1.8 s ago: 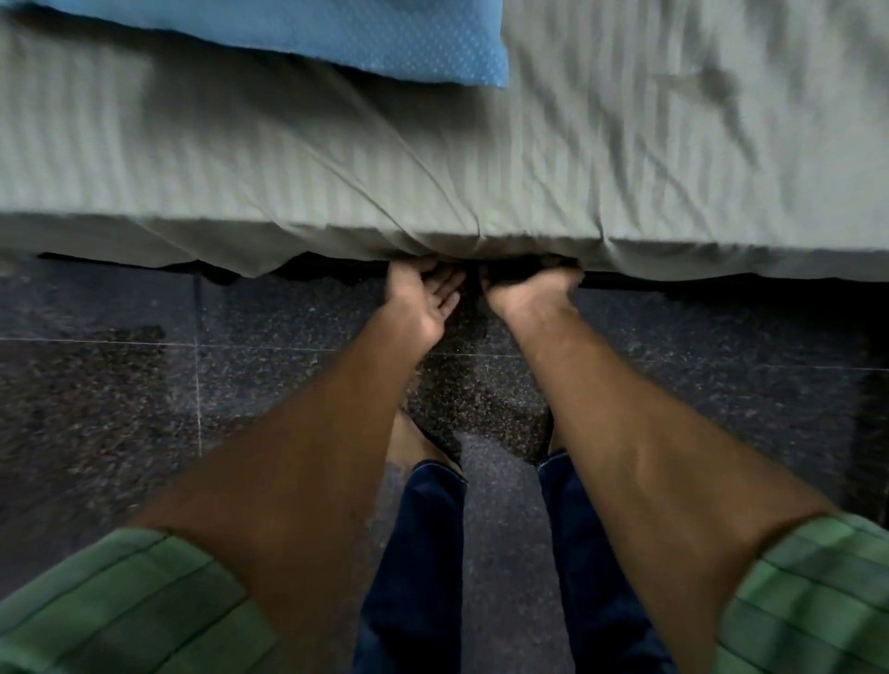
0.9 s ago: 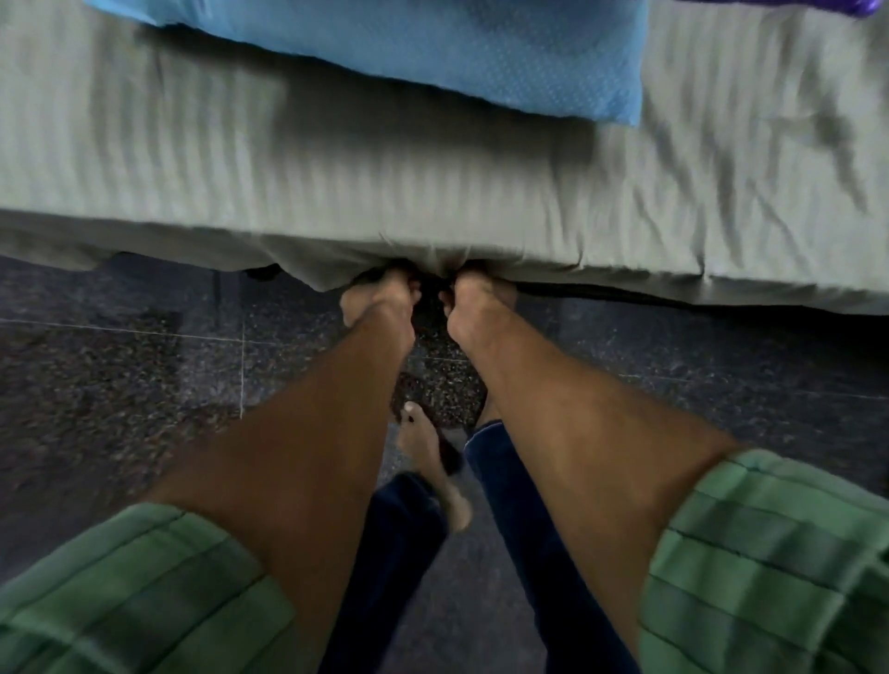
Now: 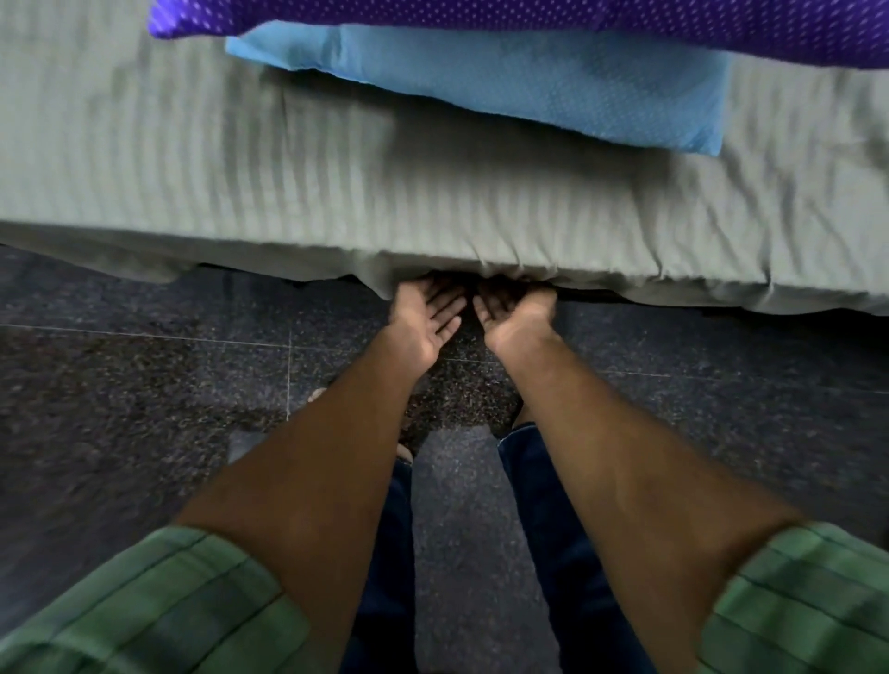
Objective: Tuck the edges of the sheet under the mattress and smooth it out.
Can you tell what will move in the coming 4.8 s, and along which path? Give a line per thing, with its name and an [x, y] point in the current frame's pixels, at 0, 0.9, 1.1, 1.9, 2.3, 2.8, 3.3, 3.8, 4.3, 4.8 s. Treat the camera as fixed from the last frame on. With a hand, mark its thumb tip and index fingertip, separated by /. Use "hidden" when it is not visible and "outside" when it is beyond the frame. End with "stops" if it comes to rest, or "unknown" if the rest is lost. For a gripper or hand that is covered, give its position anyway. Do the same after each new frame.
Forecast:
grey-green striped bed sheet: [458, 208] outside outside outside outside outside outside outside outside [622, 39]
purple polka-dot pillow: [542, 17] [542, 17] [542, 17] outside outside outside outside outside outside outside
light blue pillow: [500, 76] [500, 76] [500, 76] outside [278, 112] outside outside outside [54, 39] [54, 39]
right hand: [533, 281]/[506, 265] outside unknown

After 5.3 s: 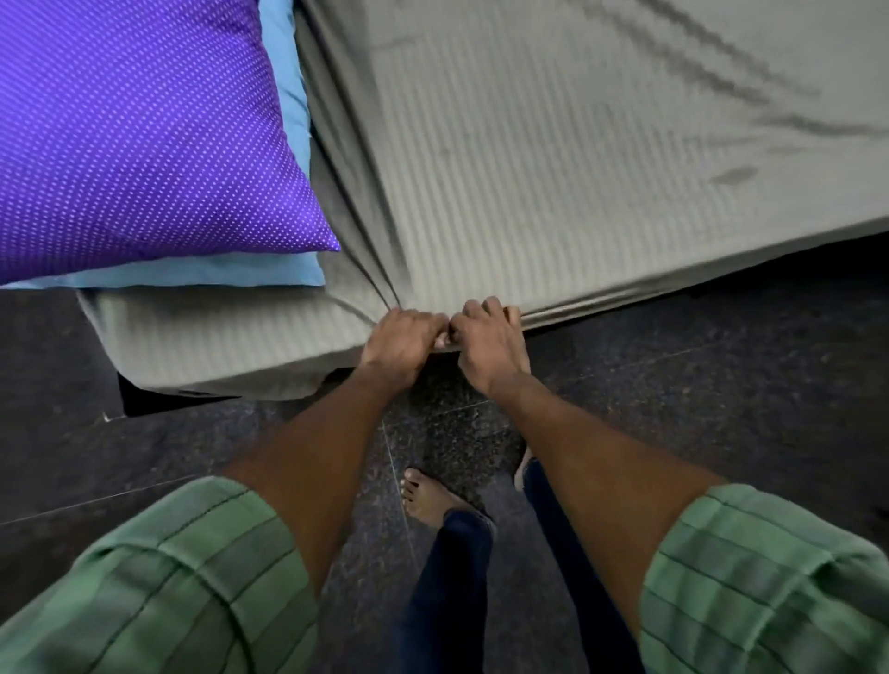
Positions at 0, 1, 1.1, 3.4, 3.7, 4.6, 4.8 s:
grey-green striped bed sheet: [556, 153] [508, 209] [504, 212] [487, 260] [481, 257] [492, 257] [491, 257]
left hand: [430, 344]/[438, 332] [382, 337]/[389, 319] [383, 341]/[388, 326] [449, 331]/[467, 308] [448, 336]/[465, 322] [462, 333]/[476, 322] [470, 329]/[487, 319]
right hand: [470, 344]/[456, 330] [421, 344]/[414, 329] [414, 358]/[409, 344] [540, 291]/[504, 289] [543, 302]/[510, 294] [522, 307]/[524, 307] [530, 315]/[517, 310]

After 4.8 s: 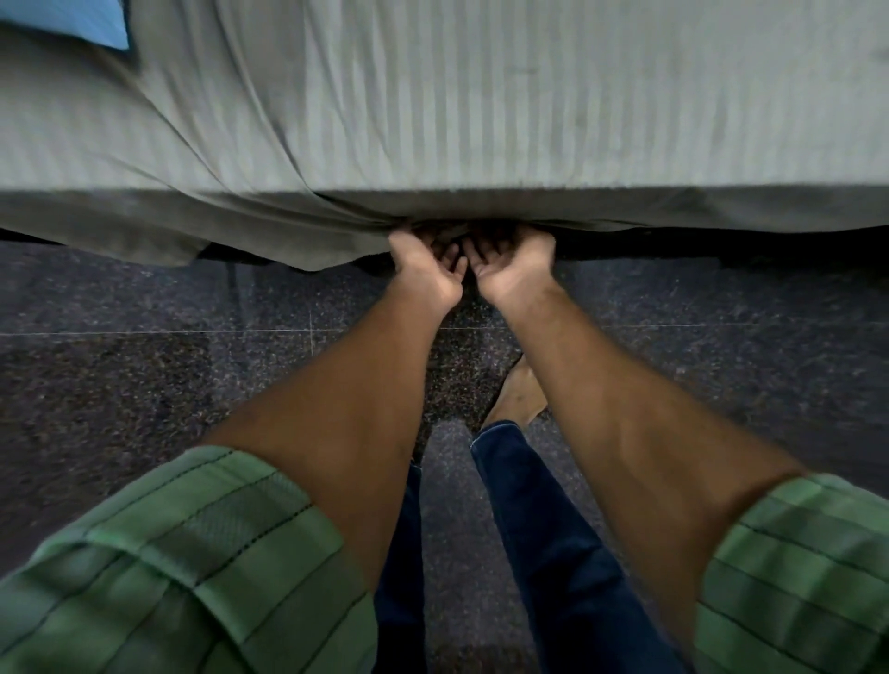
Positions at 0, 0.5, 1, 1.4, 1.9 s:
grey-green striped bed sheet: [472, 104] [404, 63] [324, 83] [327, 103] [340, 107]
left hand: [417, 219]/[447, 211] [259, 263]/[270, 263] [153, 215]/[171, 237] [168, 231]/[179, 244] [169, 226]/[210, 214]
right hand: [512, 221]/[495, 209] [288, 257]/[285, 271] [235, 233]/[230, 243] [239, 232]/[253, 237] [330, 235]/[327, 220]

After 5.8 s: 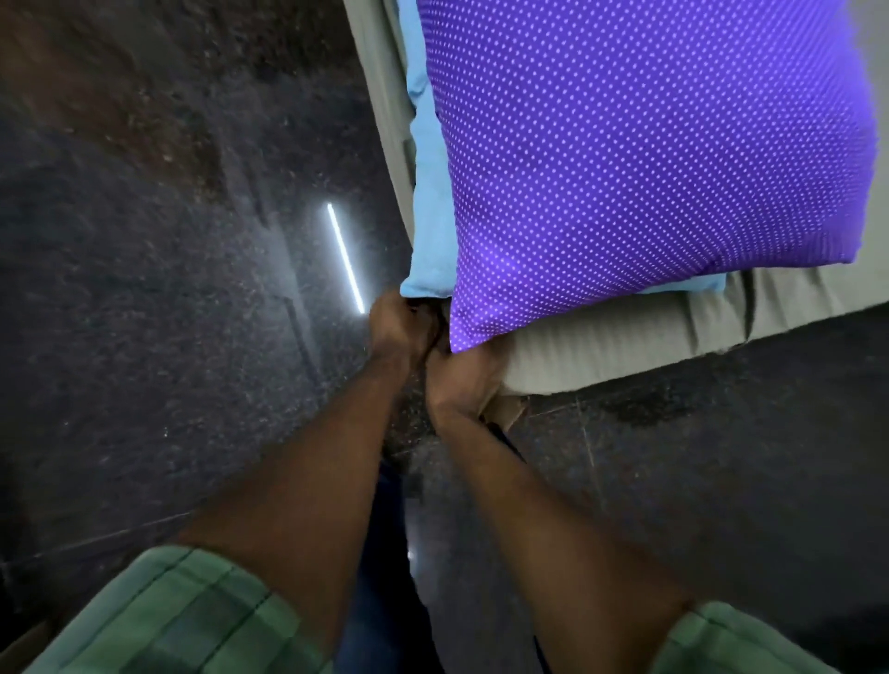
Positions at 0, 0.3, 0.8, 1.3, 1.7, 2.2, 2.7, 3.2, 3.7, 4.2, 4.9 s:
grey-green striped bed sheet: [625, 333] [591, 347] [381, 97] [376, 65] [371, 17] [384, 31] [379, 21] [377, 0] outside outside outside
left hand: [430, 309]/[429, 311] [392, 309]/[414, 275] [373, 299]/[423, 268] [389, 261]/[430, 253] [377, 254]/[412, 249] [347, 185]/[394, 171] [326, 158]/[391, 140] [373, 124]/[403, 121] [329, 90]/[376, 82] [359, 81]/[398, 76] outside
right hand: [445, 339]/[471, 330] [380, 338]/[436, 311] [388, 294]/[442, 290] [352, 318]/[406, 301] [355, 285]/[400, 271] [361, 190]/[417, 195] [371, 162]/[420, 180] [340, 126]/[410, 135] [340, 131]/[398, 132] [360, 94]/[406, 98] [346, 57]/[396, 37]

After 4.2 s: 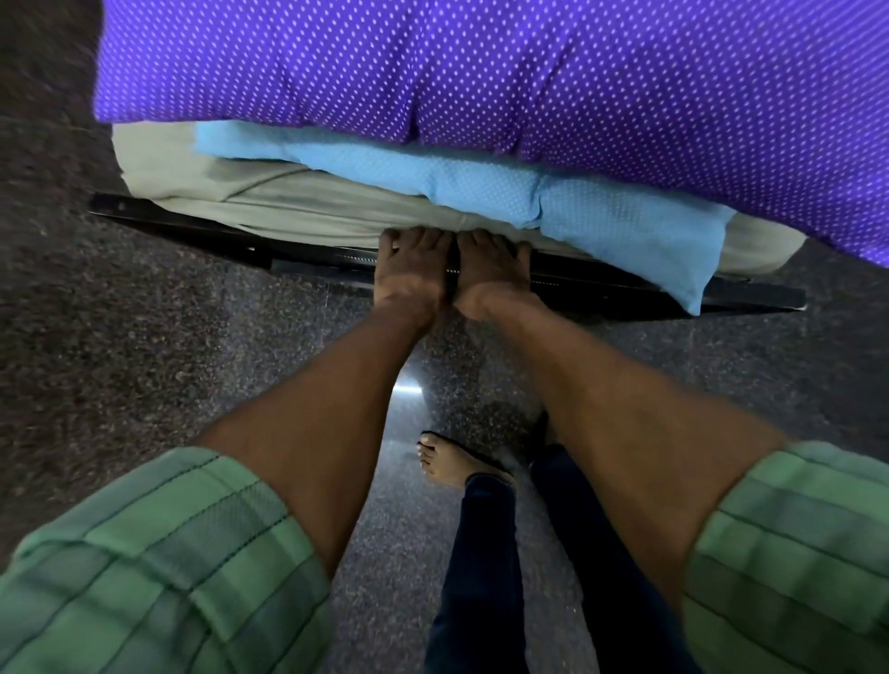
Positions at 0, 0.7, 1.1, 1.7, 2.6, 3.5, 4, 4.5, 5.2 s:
grey-green striped bed sheet: [375, 208] [301, 196] [274, 192] [322, 200] [310, 196] [264, 184] [156, 137] [167, 121] [149, 133]
left hand: [445, 275]/[446, 237] [362, 271]/[370, 220] [357, 234]/[365, 232] [361, 274]/[365, 240] [350, 286]/[353, 234] [318, 243]/[320, 233] [251, 224]/[252, 201] [235, 251]/[244, 217] [159, 209]/[169, 198]
right hand: [445, 281]/[456, 242] [416, 278]/[421, 223] [398, 290]/[396, 263] [383, 279]/[403, 233] [369, 293]/[376, 233] [337, 276]/[351, 227] [307, 221]/[303, 207] [307, 248]/[299, 227] [248, 239]/[261, 222]

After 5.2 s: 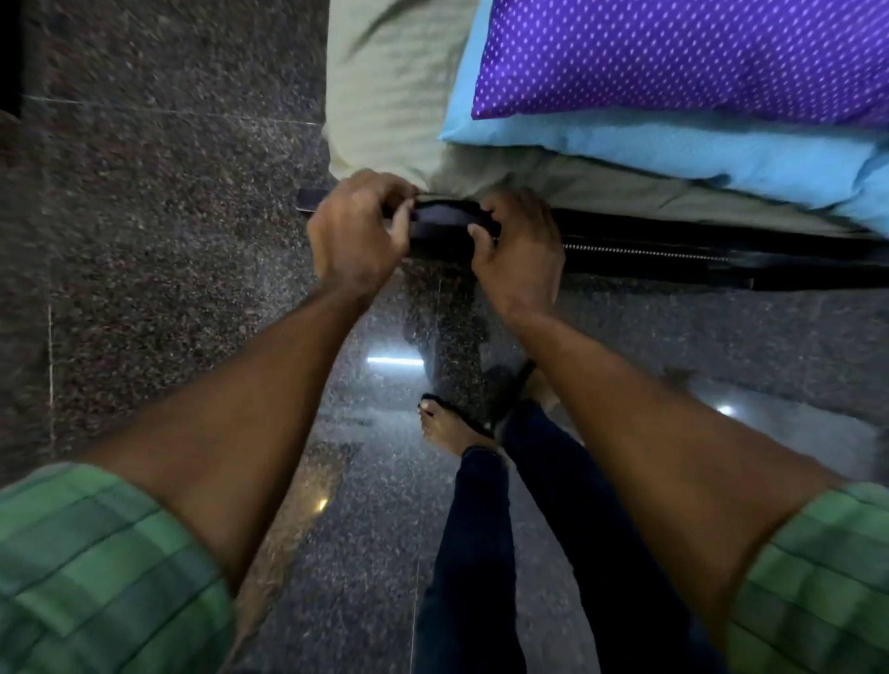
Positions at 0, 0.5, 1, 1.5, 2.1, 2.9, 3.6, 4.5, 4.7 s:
grey-green striped bed sheet: [396, 118] [388, 57] [392, 20] [386, 7] outside outside outside outside outside
left hand: [404, 204]/[406, 191] [392, 199]/[390, 200] [372, 234]/[392, 193] [370, 187]/[373, 188] [327, 149]/[319, 156] outside/[324, 23] outside outside outside
right hand: [482, 232]/[493, 212] [455, 206]/[448, 208] [426, 219]/[431, 204] [387, 225]/[390, 215] [343, 131]/[359, 147] [288, 31]/[303, 31] [332, 43]/[325, 49] outside/[354, 32] outside/[355, 14]

